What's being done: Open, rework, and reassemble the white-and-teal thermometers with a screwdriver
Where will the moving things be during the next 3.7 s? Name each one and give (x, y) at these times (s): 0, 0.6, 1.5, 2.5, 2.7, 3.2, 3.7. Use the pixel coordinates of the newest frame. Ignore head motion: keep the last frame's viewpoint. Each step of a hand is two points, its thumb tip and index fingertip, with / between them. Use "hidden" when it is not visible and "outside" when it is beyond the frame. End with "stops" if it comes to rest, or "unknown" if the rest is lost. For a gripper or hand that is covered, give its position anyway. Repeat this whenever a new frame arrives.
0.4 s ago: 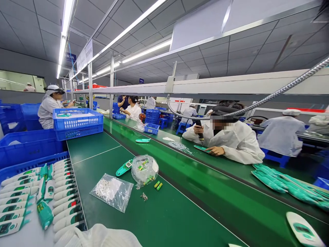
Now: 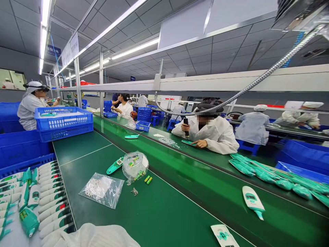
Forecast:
white thermometer front cover: (225, 237) outside hidden hidden hidden hidden hidden

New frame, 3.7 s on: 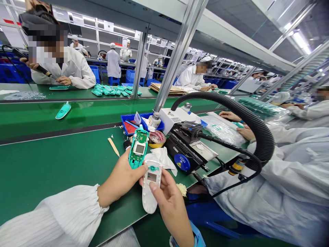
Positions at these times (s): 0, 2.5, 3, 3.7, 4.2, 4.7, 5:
teal thermometer body with circuit board: (138, 150) (98, 174) (75, 142) (81, 147) (98, 161) (83, 163) (79, 165)
white thermometer front cover: (151, 185) (171, 183) (82, 140) (84, 151) (99, 165) (81, 164) (78, 165)
left hand: (151, 166)/(144, 159) (93, 161)/(108, 183) (70, 147)/(78, 138) (84, 157)/(87, 142) (93, 176)/(97, 160) (87, 159)/(91, 162) (90, 163)/(91, 162)
right hand: (152, 181)/(152, 167) (189, 174)/(164, 162) (75, 144)/(79, 143) (86, 139)/(87, 140) (113, 132)/(97, 139) (104, 132)/(95, 137) (89, 139)/(85, 142)

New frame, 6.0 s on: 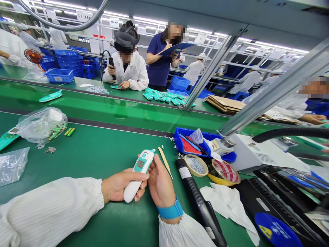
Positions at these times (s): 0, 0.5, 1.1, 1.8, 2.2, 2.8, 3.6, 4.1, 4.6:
teal thermometer body with circuit board: (140, 176) (146, 167) (137, 161) (145, 168) (145, 169) (142, 168) (143, 169) (147, 172) (145, 172)
white thermometer front cover: (139, 175) (147, 170) (137, 160) hidden hidden hidden hidden hidden hidden
black electric screwdriver: (198, 202) (198, 202) (199, 211) (274, 172) (254, 165) (264, 209) (241, 212) (236, 214) (231, 217)
left hand: (148, 176)/(147, 178) (149, 182)/(144, 176) (142, 173)/(138, 159) (149, 174)/(155, 165) (157, 173)/(156, 172) (159, 174)/(154, 172) (160, 176)/(154, 173) (162, 174)/(157, 175) (144, 154)/(154, 174)
right hand: (156, 153)/(146, 153) (170, 166)/(164, 159) (201, 199)/(183, 196) (254, 155)/(259, 155) (243, 153)/(250, 151) (295, 204)/(281, 190) (260, 209)/(250, 191) unknown

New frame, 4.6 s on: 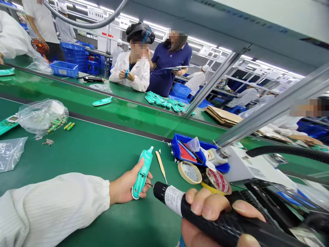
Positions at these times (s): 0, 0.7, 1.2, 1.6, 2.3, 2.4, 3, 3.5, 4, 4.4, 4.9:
teal thermometer body with circuit board: (142, 174) (144, 176) (145, 177) (144, 177) (145, 177) (145, 177) (140, 169) stops
black electric screwdriver: (226, 223) (222, 211) (234, 221) (308, 212) (256, 187) (279, 201) (242, 214) (236, 214) (231, 218) (231, 221) (215, 225)
left hand: (142, 156)/(150, 176) (146, 159)/(149, 183) (149, 162)/(151, 183) (157, 181)/(152, 182) (160, 183)/(153, 184) (159, 183)/(153, 184) (155, 174)/(151, 174) (154, 176)/(149, 172) (154, 176)/(149, 172) (153, 174)/(150, 174) (151, 169)/(146, 171)
right hand: (249, 233)/(239, 207) (208, 202)/(205, 193) (216, 214)/(213, 199) (281, 191)/(295, 190) (242, 171)/(250, 170) (247, 174)/(256, 174) (265, 216)/(247, 199) (256, 220)/(238, 198) (251, 227)/(239, 201) (245, 224)/(237, 200) (229, 228)/(219, 203)

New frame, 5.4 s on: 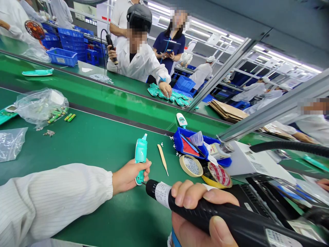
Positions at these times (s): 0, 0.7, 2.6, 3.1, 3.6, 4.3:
teal thermometer body with circuit board: (141, 160) (142, 161) hidden hidden (93, 134) (108, 136)
black electric screwdriver: (218, 217) (250, 240) hidden hidden hidden (177, 178)
pair of green-and-yellow batteries: (70, 117) (70, 117) (70, 117) (86, 125) (108, 137) (117, 148)
right hand: (218, 215)/(215, 199) outside/(257, 215) (31, 100)/(31, 100) (61, 110)/(67, 111) (100, 136)/(106, 134) (111, 145)/(117, 149)

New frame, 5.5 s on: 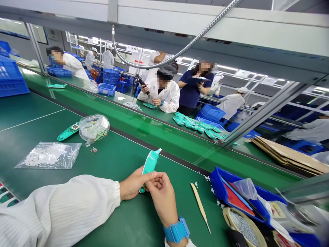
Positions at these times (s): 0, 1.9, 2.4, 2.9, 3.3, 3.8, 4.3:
white-and-teal thermometer: hidden (3, 201) outside (51, 191) (161, 187) (164, 183) (166, 179)

